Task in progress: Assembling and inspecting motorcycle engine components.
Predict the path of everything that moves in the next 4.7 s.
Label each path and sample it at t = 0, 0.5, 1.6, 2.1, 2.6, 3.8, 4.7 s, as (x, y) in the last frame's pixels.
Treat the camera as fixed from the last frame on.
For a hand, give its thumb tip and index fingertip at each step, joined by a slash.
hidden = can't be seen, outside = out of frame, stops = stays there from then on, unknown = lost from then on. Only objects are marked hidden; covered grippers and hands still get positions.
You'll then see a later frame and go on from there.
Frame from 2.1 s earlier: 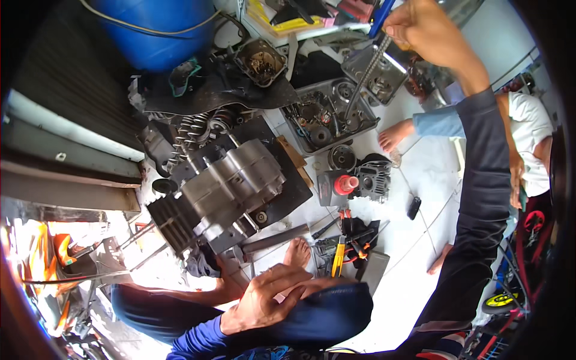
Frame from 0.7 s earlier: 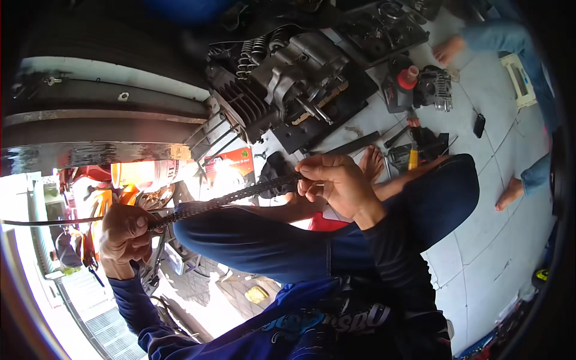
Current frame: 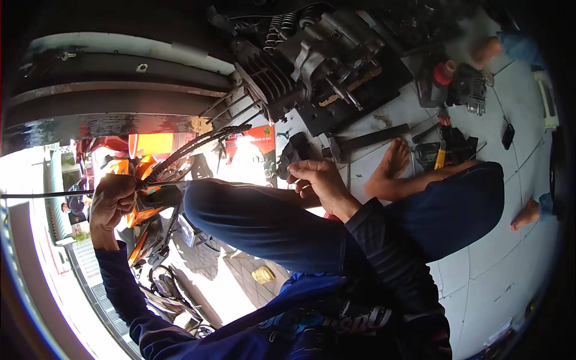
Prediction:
metal timing chain: (189, 148) (198, 145) (236, 125) (241, 127) (248, 120) (256, 120) (250, 118)
left hand: (130, 183)/(131, 193) (136, 174)/(133, 187) (198, 149)/(206, 153) (215, 131)/(219, 138) (227, 120)/(228, 119) (248, 128)/(245, 120) (232, 129)/(222, 122)
right hand: (293, 168)/(289, 171) (298, 168)/(294, 169) (314, 88)/(314, 96) (328, 87)/(325, 91) (337, 101)/(332, 104) (344, 95)/(344, 86) (328, 74)/(329, 70)

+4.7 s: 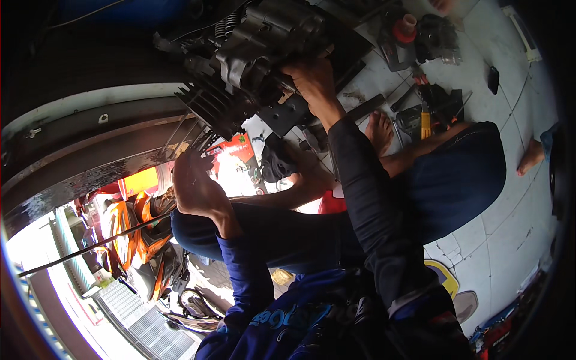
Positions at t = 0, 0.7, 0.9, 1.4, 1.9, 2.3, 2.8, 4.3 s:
left hand: (193, 157)/(183, 153) (197, 159)/(194, 153) (196, 160)/(191, 155) (211, 155)/(206, 145) (191, 163)/(186, 157) (191, 168)/(183, 165) (190, 171)/(177, 163) (177, 162)/(169, 157)
right hand: (278, 69)/(278, 63) (276, 74)/(280, 70) (276, 73)/(278, 68) (278, 72)/(279, 69) (288, 69)/(282, 74) (292, 68)/(288, 70) (286, 67)/(284, 63) (286, 70)/(282, 69)

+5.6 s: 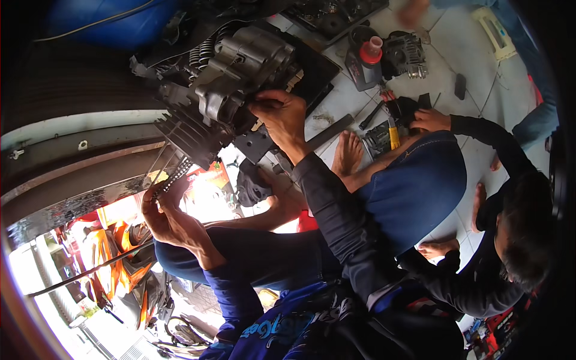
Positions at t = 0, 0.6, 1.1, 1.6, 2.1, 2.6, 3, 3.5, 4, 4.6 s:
metal timing chain: (178, 173) (177, 175) (179, 176) (180, 176) (185, 179) (187, 182) (183, 186) (206, 178) hidden hidden
left hand: (160, 194)/(152, 187) (164, 192)/(159, 185) (167, 192)/(160, 186) (167, 196)/(156, 190) (170, 200)/(158, 196) (174, 204)/(165, 200) (169, 208)/(163, 206) (202, 199)/(200, 193) (264, 202)/(258, 190) (334, 198)/(332, 188)
right hand: (251, 108)/(255, 98) (253, 107)/(260, 97) (256, 106)/(259, 100) (252, 107)/(256, 97) (270, 100)/(258, 106) (273, 89)/(247, 120) (269, 94)/(253, 115) (328, 101)/(317, 102) unknown

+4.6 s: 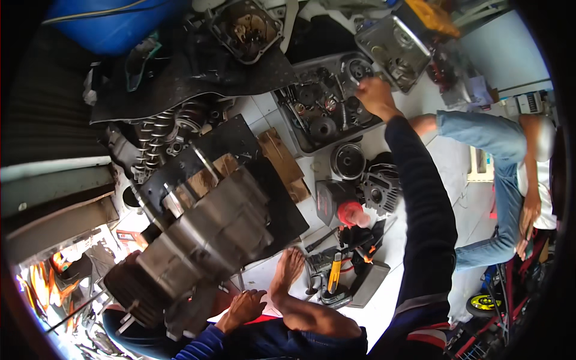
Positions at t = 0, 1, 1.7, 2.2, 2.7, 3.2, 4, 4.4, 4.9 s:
small black roller wheel: hidden (351, 73) (388, 246) (312, 273) (262, 284) (259, 280) (258, 306) (253, 291) (230, 305)
small metal bolt: hidden hidden hidden hidden hidden hidden hidden (467, 296) outside
left hand: (266, 304)/(265, 292) (266, 291)/(264, 280) (297, 283)/(298, 271) (309, 280)/(307, 272) (261, 288)/(260, 283) (259, 285)/(255, 280) (260, 296)/(257, 291) (240, 289)/(237, 283) (236, 285)/(237, 281)
right hand: (358, 93)/(361, 90) (359, 68)/(355, 75) (399, 235)/(384, 249) (317, 274)/(321, 275) (374, 141)/(378, 135) (317, 103)/(321, 97) (470, 145)/(462, 145) (386, 268)/(383, 251) outside

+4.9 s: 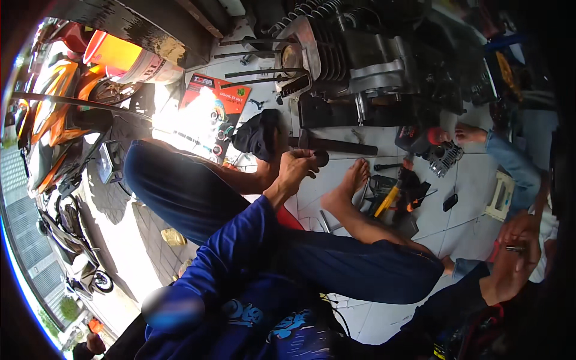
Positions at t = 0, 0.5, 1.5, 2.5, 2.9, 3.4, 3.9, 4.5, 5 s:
small black roller wheel: (320, 158) (300, 115) stops
small metal bolt: (515, 247) (378, 209) (342, 185) hidden hidden (353, 202) (346, 207) (338, 212) (335, 219)
black cloth rag: (257, 134) (257, 134) (247, 199) (328, 215) (317, 199) (306, 201) (316, 210) (318, 207) (322, 213)
left hand: (319, 155)/(317, 155) (303, 118)/(292, 109) (191, 176)/(215, 158) (327, 202)/(338, 208) (316, 190)/(320, 195) (334, 200)/(339, 189) (326, 201)/(330, 202) (329, 212)/(332, 204) (326, 209)/(337, 208)
right hand: (497, 271)/(499, 242) (380, 222)/(379, 201) (342, 196)/(341, 185) (337, 229)/(339, 214) (343, 216)/(344, 223) (350, 208)/(351, 206) (341, 220)/(346, 209) (341, 218)/(344, 202) (345, 222)/(344, 210)

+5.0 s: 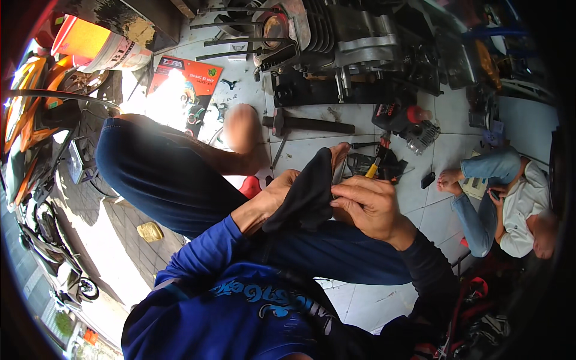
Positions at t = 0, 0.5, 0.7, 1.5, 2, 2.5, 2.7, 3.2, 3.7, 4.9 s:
small metal bolt: (327, 198) (325, 205) (327, 197) (341, 190) (337, 198) hidden hidden hidden hidden hidden
black cloth rag: (306, 193) (301, 194) (303, 191) (308, 186) (309, 185) (315, 172) (317, 168) (322, 157) (295, 175) (291, 158)
left hand: (314, 189)/(324, 187) (318, 193)/(337, 164) (320, 186)/(338, 154) (324, 180)/(330, 175) (326, 180)/(319, 188) (341, 148)/(344, 148) (335, 146)/(334, 143) (319, 169)/(321, 155) (303, 181)/(304, 183) (284, 175)/(291, 172)
right hand: (337, 200)/(336, 188) (334, 206)/(333, 195) (337, 200)/(337, 186) (338, 196)/(342, 182) (337, 199)/(341, 192) (359, 167)/(363, 169) (340, 159)/(353, 171) (334, 172)/(338, 183) (307, 192)/(302, 210) (292, 180)/(294, 179)

